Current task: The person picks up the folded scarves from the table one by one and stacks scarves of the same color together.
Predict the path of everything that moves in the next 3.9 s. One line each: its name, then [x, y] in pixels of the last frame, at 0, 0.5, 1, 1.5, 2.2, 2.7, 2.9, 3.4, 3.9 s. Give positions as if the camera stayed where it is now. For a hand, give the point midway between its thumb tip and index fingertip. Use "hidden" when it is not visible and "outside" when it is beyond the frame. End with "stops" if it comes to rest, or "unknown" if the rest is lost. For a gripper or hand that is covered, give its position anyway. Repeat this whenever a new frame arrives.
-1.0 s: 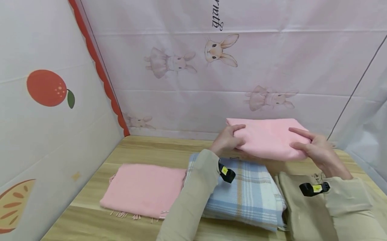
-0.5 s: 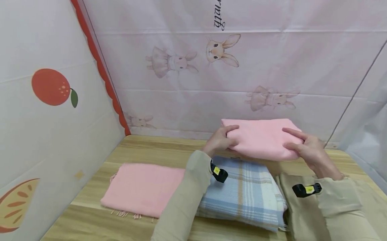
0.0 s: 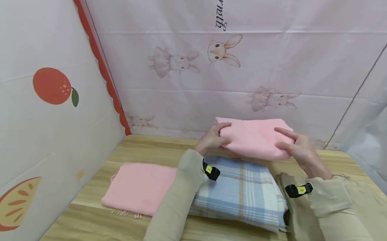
folded light pink scarf: [255, 138] [246, 139] [241, 138] [233, 137] [224, 133] [218, 133] [216, 133] [208, 135] [195, 136]
left hand: [228, 131] [219, 132] [213, 133] [207, 133] [198, 130] [192, 130] [190, 131] [181, 133] [168, 135]
right hand: [272, 135] [263, 136] [258, 136] [251, 134] [243, 130] [238, 131] [236, 131] [228, 133] [216, 134]

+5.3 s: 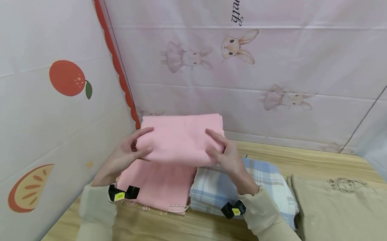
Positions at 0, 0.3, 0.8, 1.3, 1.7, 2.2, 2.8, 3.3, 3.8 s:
folded light pink scarf: [180, 139] [174, 142] [161, 148] [150, 155] [145, 162] [143, 166] [140, 168] [145, 172] [154, 176]
left hand: [151, 139] [144, 141] [130, 148] [117, 153] [112, 155] [110, 155] [104, 157] [112, 164] [125, 173]
right hand: [203, 139] [197, 143] [186, 151] [173, 160] [166, 167] [163, 171] [157, 176] [160, 178] [169, 179]

